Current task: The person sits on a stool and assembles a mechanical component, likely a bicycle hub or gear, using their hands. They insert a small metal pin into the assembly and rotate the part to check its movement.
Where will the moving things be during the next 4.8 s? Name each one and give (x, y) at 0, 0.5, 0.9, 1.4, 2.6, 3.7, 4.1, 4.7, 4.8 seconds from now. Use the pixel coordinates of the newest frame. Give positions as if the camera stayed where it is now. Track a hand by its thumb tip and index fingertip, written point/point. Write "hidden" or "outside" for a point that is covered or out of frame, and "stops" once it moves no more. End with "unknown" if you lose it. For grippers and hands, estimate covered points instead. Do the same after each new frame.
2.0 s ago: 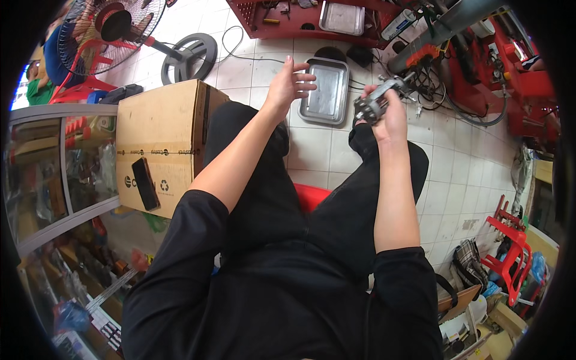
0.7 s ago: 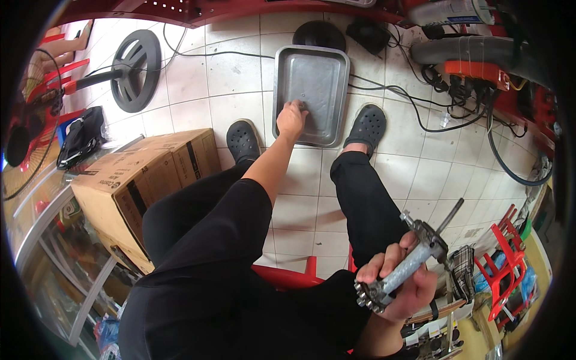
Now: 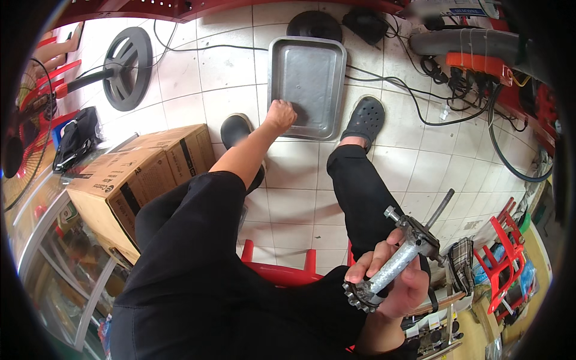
metal hub assembly with sprocket and axle: (395, 264) (393, 269) (386, 268) (309, 305) (288, 324) (285, 332) (286, 331) (283, 340) (283, 340)
left hand: (288, 117)/(284, 116) (293, 117)/(289, 117) (371, 146)/(363, 151) (249, 298)/(260, 286) (255, 294)/(264, 274) (247, 306)/(253, 294) (239, 315)/(248, 303) (244, 314)/(252, 305) (245, 314)/(253, 305)
right hand: (406, 269)/(391, 233) (411, 272)/(393, 241) (399, 259)/(385, 262) (316, 315)/(310, 295) (292, 333)/(277, 311) (276, 337)/(269, 319) (263, 330)/(264, 322) (259, 338)/(260, 332) (259, 337)/(260, 331)

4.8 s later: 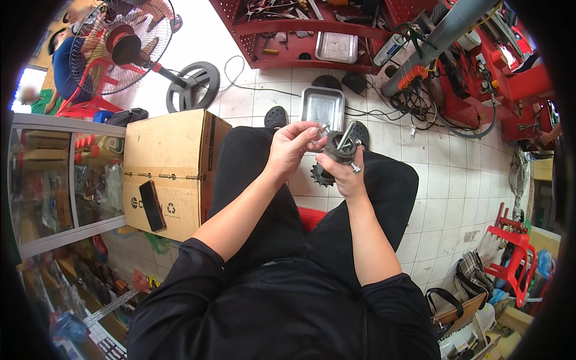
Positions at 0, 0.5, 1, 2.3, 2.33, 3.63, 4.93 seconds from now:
left hand: (313, 129)/(317, 126) (310, 127)/(316, 125) (309, 128)/(312, 128) (309, 126)/(315, 122) (308, 125)/(315, 121) (308, 126)/(308, 117) (313, 128)/(315, 118)
right hand: (319, 157)/(321, 143) (318, 157)/(320, 147) (317, 158)/(319, 147) (325, 154)/(324, 138) (324, 154)/(324, 138) (344, 135)/(327, 129) (337, 140)/(337, 132)

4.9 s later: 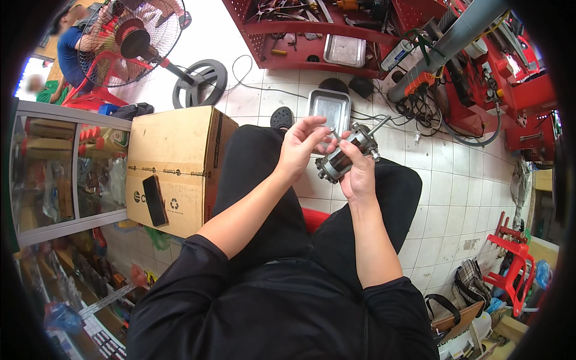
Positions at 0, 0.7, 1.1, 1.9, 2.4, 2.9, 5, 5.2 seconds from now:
left hand: (321, 129)/(323, 120) (317, 125)/(318, 118) (315, 123)/(320, 119) (321, 132)/(323, 118) (325, 133)/(325, 122) (328, 134)/(332, 133) (334, 136)/(335, 127) (329, 132)/(328, 122)

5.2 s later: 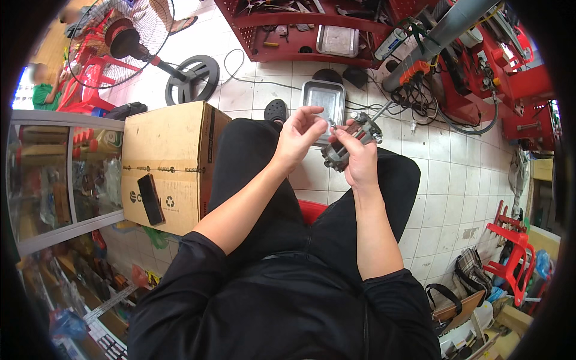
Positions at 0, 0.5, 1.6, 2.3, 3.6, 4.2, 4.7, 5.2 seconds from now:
metal hub assembly with sprocket and axle: (351, 141) (350, 142) (347, 142) (347, 154) (358, 98) (355, 99) (361, 98) (362, 99)
thin metal bolt pin: (334, 126) (335, 124) (318, 121) (324, 129) (342, 83) (337, 93) (341, 93) (342, 94)
left hand: (323, 122)/(321, 112) (321, 122)/(317, 111) (318, 121)/(322, 118) (328, 133)/(333, 126) (335, 84)/(338, 82) (338, 96)/(340, 90) (339, 112)/(334, 97) (336, 114)/(329, 100)
right hand: (341, 130)/(345, 121) (339, 132)/(344, 122) (338, 137)/(336, 128) (350, 136)/(330, 138) (347, 87)/(344, 85) (346, 91)/(347, 89) (350, 93)/(351, 86) (350, 92)/(352, 87)

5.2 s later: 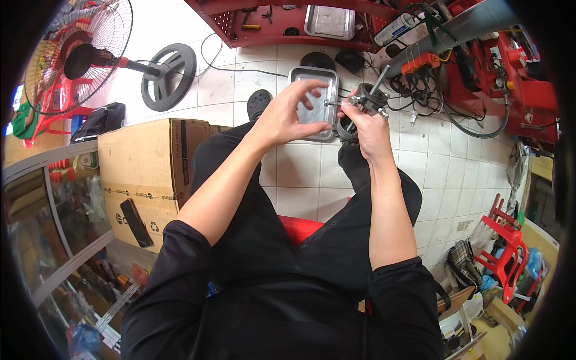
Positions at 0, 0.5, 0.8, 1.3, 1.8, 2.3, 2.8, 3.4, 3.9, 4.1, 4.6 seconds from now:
metal hub assembly with sprocket and axle: (360, 112) (361, 111) (358, 112) (361, 111) (355, 111) (349, 125) (345, 127) (383, 127) (362, 118) (356, 114) (340, 115)
thin metal bolt pin: (334, 104) (335, 104) (332, 105) (336, 102) (329, 106) (322, 92) (315, 90) (377, 116) (351, 118) (343, 115) hidden
left hand: (326, 133)/(318, 112) (305, 136)/(304, 120) (318, 128)/(310, 116) (310, 123)/(313, 115) (324, 116)/(326, 97) (315, 95)/(317, 89) (309, 89)/(310, 87) (297, 94)/(296, 96) (307, 107)/(302, 104) (308, 109)/(304, 108) (325, 91)/(325, 91)
right hand: (345, 103)/(347, 95) (346, 103)/(347, 97) (344, 103)/(346, 97) (346, 103)/(348, 96) (343, 104)/(342, 100) (348, 116)/(335, 103) (344, 118)/(327, 109) (385, 112)/(373, 105) (352, 117)/(347, 114) (345, 112)/(340, 111) (336, 102)/(329, 101)

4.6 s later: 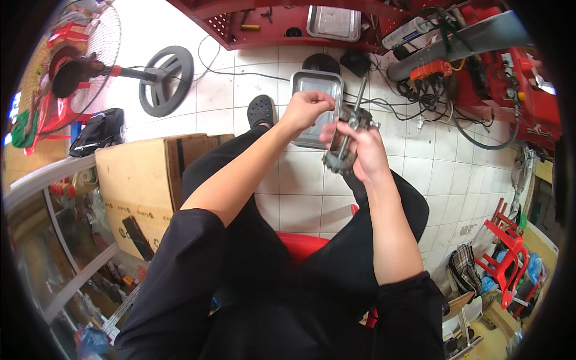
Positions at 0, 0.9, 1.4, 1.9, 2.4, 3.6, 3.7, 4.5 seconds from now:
metal hub assembly with sprocket and axle: (347, 137) (326, 176) (327, 168) (317, 177) (319, 172) (323, 166) stops
left hand: (331, 105)/(331, 103) (320, 173)/(324, 162) (328, 171)/(331, 159) (322, 166)/(323, 155) (321, 165)/(327, 151) (324, 161)/(317, 151) (324, 162)/(317, 152) (320, 157)/(311, 143)
right hand: (342, 123)/(335, 120) (328, 154)/(332, 142) (333, 150)/(334, 142) (330, 164)/(327, 156) (332, 160)/(328, 155) (335, 156)/(333, 150) (336, 156)/(334, 150) (328, 163)/(328, 152)

